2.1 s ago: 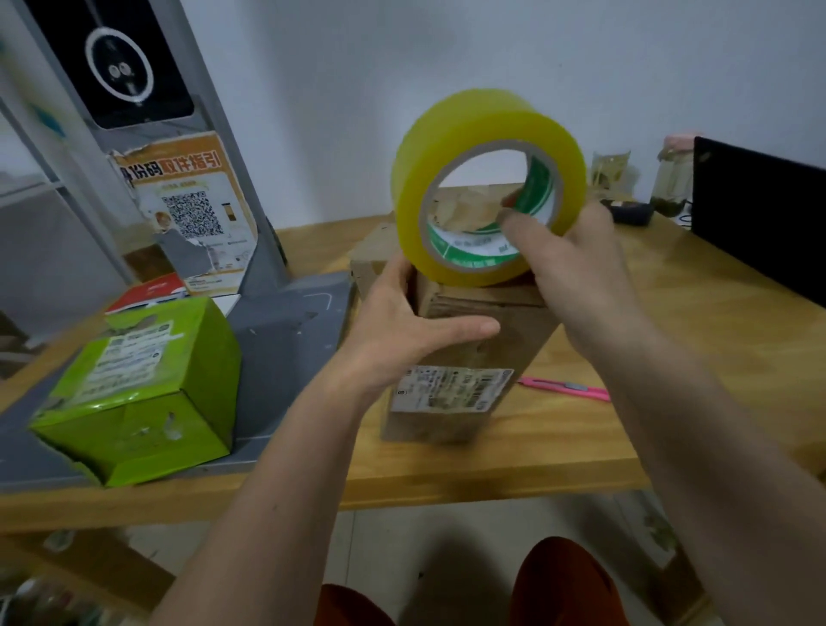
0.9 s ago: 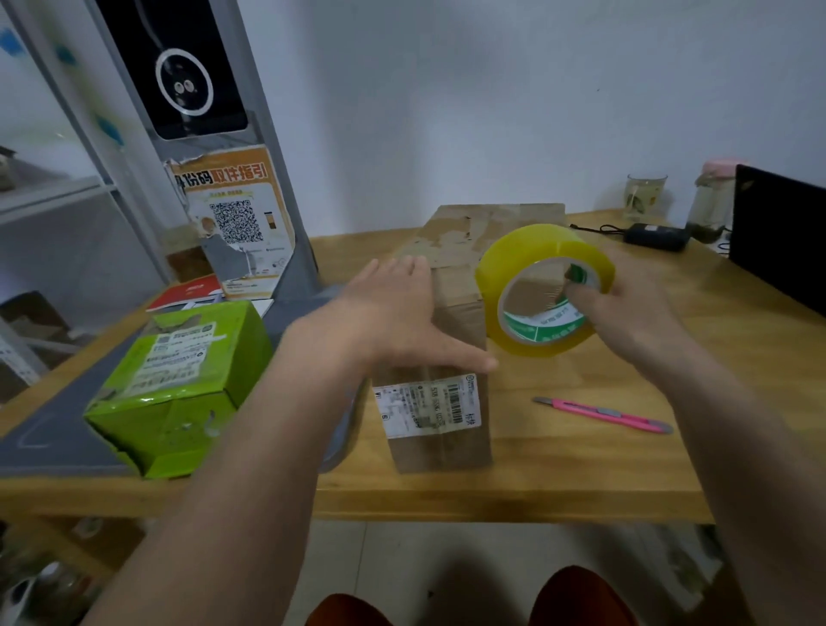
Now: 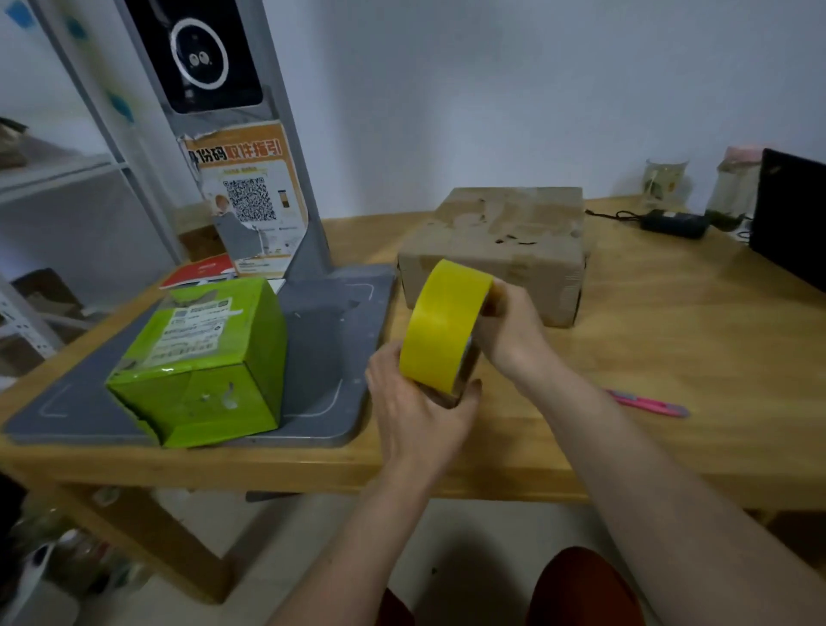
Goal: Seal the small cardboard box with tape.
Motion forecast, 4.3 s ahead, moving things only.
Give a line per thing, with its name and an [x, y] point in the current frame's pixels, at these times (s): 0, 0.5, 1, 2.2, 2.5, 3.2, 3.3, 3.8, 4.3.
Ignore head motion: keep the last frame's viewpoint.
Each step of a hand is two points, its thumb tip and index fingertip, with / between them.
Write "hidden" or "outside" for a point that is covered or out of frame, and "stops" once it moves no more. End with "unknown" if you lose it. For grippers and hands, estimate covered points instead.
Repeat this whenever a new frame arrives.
yellow tape roll: [447, 328] [459, 288] [468, 299] [472, 281] [468, 280] [472, 274] [469, 273] [447, 278] [431, 280]
small brown cardboard box: [447, 381] [454, 373] [494, 390] [494, 390] [494, 390] [494, 390] [494, 390] [494, 390] [475, 372]
pink utility knife: [632, 401] [632, 401] hidden [612, 395] [596, 381] [557, 343] [558, 341] [584, 380] [591, 389]
left hand: [481, 378]/[415, 340] [495, 410]/[416, 356] [515, 339]/[442, 297] [515, 306]/[503, 304] [511, 291]/[495, 289] [514, 298]/[496, 304] [509, 293]/[494, 301] [488, 291]/[483, 294] [469, 290]/[463, 292]
right hand: [452, 309]/[457, 305] [471, 272]/[461, 261] [460, 283]/[452, 277] [609, 395]/[599, 380] [588, 384]/[572, 373] [525, 350]/[531, 368] [535, 349]/[525, 353] [577, 380]/[556, 365] [450, 416]/[478, 381]

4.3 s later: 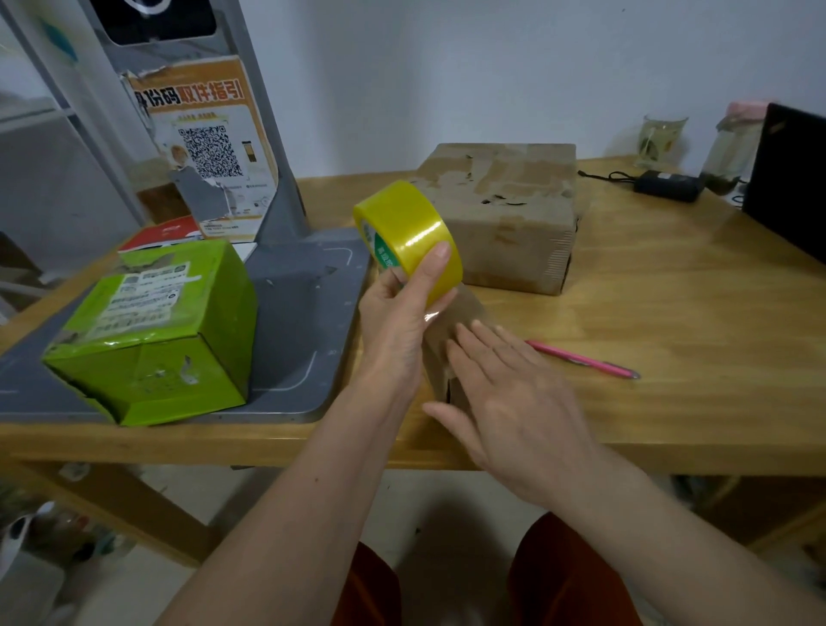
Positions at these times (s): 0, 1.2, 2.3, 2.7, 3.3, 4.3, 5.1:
yellow tape roll: [408, 241] [376, 248] [288, 277] [271, 267] [257, 283] [305, 290] [309, 310]
small brown cardboard box: [454, 343] [448, 331] [455, 323] [460, 348] stops
left hand: [450, 252]/[443, 255] [412, 255]/[411, 257] [313, 269]/[320, 266] [293, 258]/[297, 255] [284, 272]/[286, 265] [325, 279]/[327, 277] [328, 293]/[325, 296]
right hand: [427, 391]/[459, 352] [402, 391]/[406, 340] [523, 294]/[510, 301] [521, 354]/[504, 289] [456, 340]/[443, 282] [562, 322]/[538, 323] [556, 321]/[536, 321]

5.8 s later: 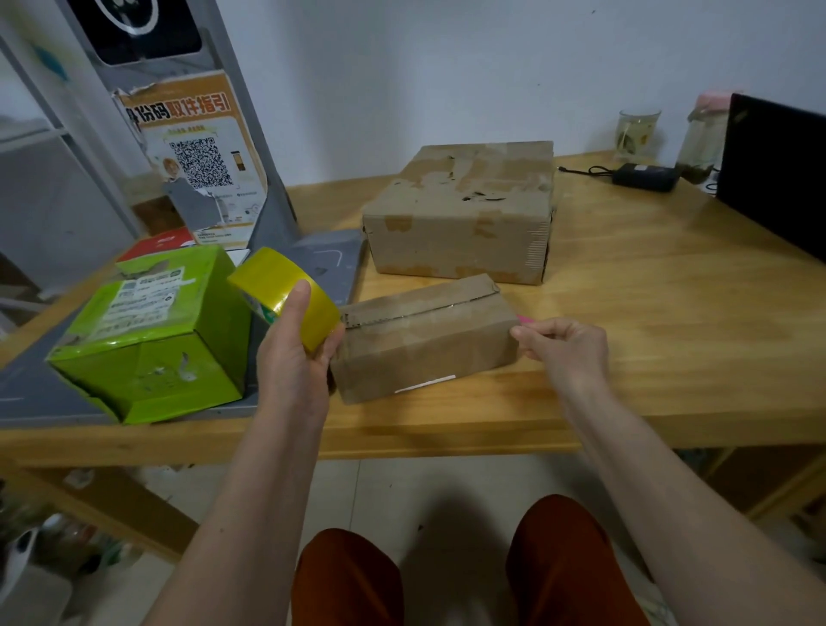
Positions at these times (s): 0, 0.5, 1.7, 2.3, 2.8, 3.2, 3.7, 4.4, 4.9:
yellow tape roll: [284, 299] [289, 315] [287, 323] [307, 323] [314, 325] [287, 314] [294, 328] [317, 328] [321, 322]
small brown cardboard box: [426, 338] [435, 337] [411, 349] [417, 346] [423, 335] [432, 307] [417, 336] [427, 334] [430, 331]
left hand: [304, 284]/[295, 288] [303, 303]/[304, 303] [281, 306]/[314, 306] [301, 312]/[333, 310] [324, 313]/[335, 311] [293, 301]/[308, 291] [299, 314]/[312, 309] [316, 319]/[330, 308] [324, 316]/[340, 304]
right hand: [509, 328]/[518, 332] [484, 300]/[520, 285] [406, 343]/[424, 291] [396, 376]/[403, 348] [412, 329]/[440, 302] [441, 362]/[413, 314] [417, 377]/[410, 370] [488, 343]/[473, 333] [486, 345]/[481, 334]

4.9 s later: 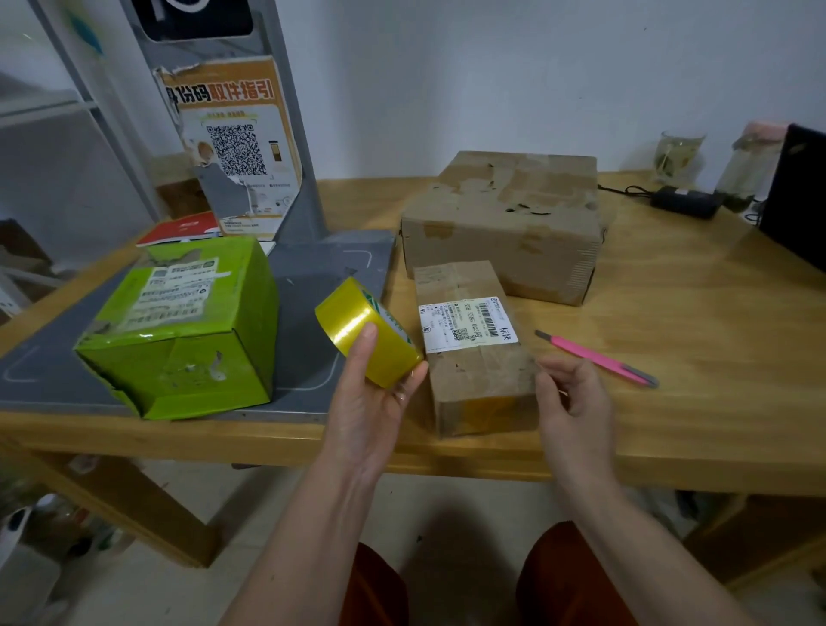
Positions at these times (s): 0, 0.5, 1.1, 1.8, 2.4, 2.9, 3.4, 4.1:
yellow tape roll: [368, 332] [406, 375] [501, 318] [482, 223] [471, 252] [488, 253] [532, 251] [550, 294]
small brown cardboard box: [474, 348] [494, 370] [494, 370] [494, 370] [494, 370] [508, 369] [506, 373] [509, 380]
left hand: [376, 327]/[386, 313] [434, 390]/[448, 357] [458, 395]/[462, 379] [395, 279]/[393, 289] [392, 297]/[404, 316] [441, 283]/[441, 272] [434, 293]/[434, 287] [468, 302]/[463, 261]
right hand: [537, 370]/[536, 358] [550, 362]/[545, 344] [504, 282]/[491, 260] [517, 208]/[497, 172] [495, 242]/[481, 209] [486, 253]/[500, 232] [549, 241]/[544, 216] [562, 282]/[558, 272]

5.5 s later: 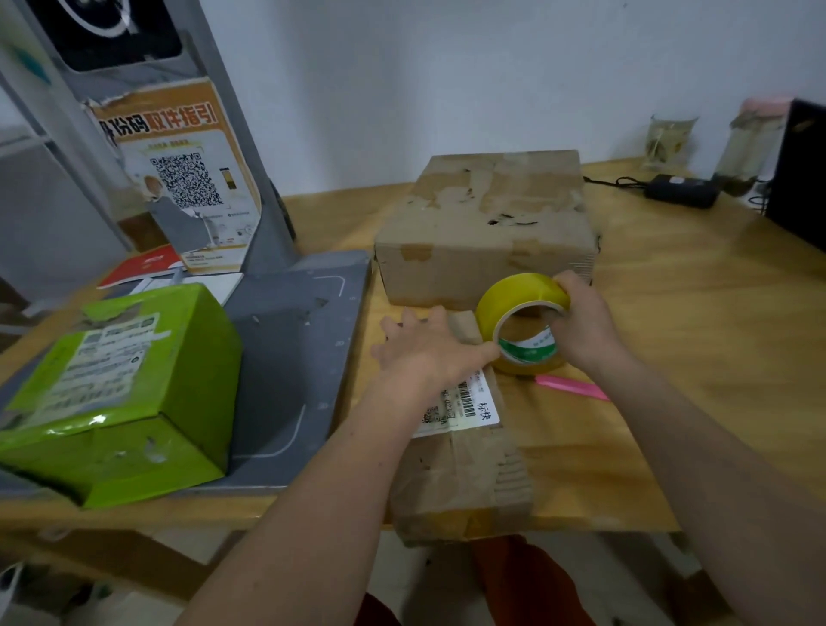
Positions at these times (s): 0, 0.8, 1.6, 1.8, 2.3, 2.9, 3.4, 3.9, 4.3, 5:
yellow tape roll: [524, 323] [417, 277] [528, 313] [529, 323] [517, 279] [408, 294] [466, 303] [516, 319] [509, 341] [500, 341]
small brown cardboard box: [457, 432] [452, 459] [452, 450] [449, 450] [469, 434] [430, 470] [424, 460] [422, 448] [421, 448] [421, 457]
left hand: [500, 345]/[443, 312] [441, 350]/[432, 316] [441, 349]/[430, 332] [437, 345]/[427, 331] [424, 335]/[415, 305] [434, 375]/[402, 328] [416, 371]/[394, 339] [410, 361]/[385, 332] [399, 360]/[373, 316] [468, 375]/[423, 314]
right hand: [552, 307]/[541, 298] [433, 289]/[448, 282] [530, 315]/[532, 298] [522, 332]/[535, 309] [491, 315]/[507, 293] [425, 307]/[436, 288] [492, 308]/[493, 284] [549, 318]/[540, 292] [539, 343]/[533, 316] [531, 340]/[528, 316]

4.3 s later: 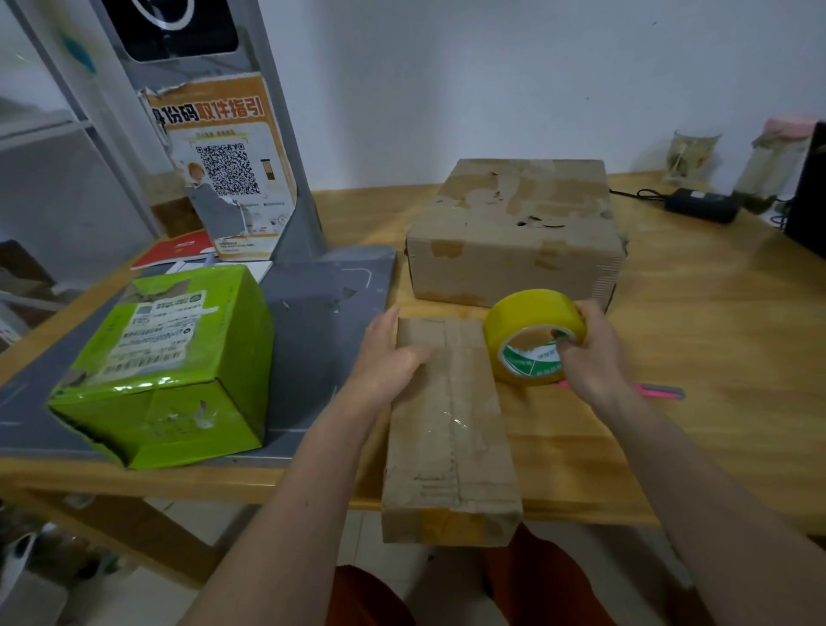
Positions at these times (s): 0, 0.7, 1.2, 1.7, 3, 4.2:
yellow tape roll: [534, 337] [526, 336] [509, 253] [540, 318] [526, 324] [506, 330]
small brown cardboard box: [452, 430] [449, 439] [486, 427] [447, 433] [523, 457] [535, 470]
pink utility knife: [626, 388] [626, 388] [626, 388] [626, 388] [626, 388] [548, 337]
left hand: [431, 348]/[405, 306] [496, 365]/[453, 307] [498, 326]/[473, 283] [435, 338]/[420, 316] [467, 329]/[450, 304] [514, 321]/[502, 332]
right hand: [564, 340]/[559, 314] [557, 336]/[555, 313] [516, 269]/[540, 248] [562, 323]/[563, 301] [551, 318]/[552, 313] [525, 327]/[518, 323]

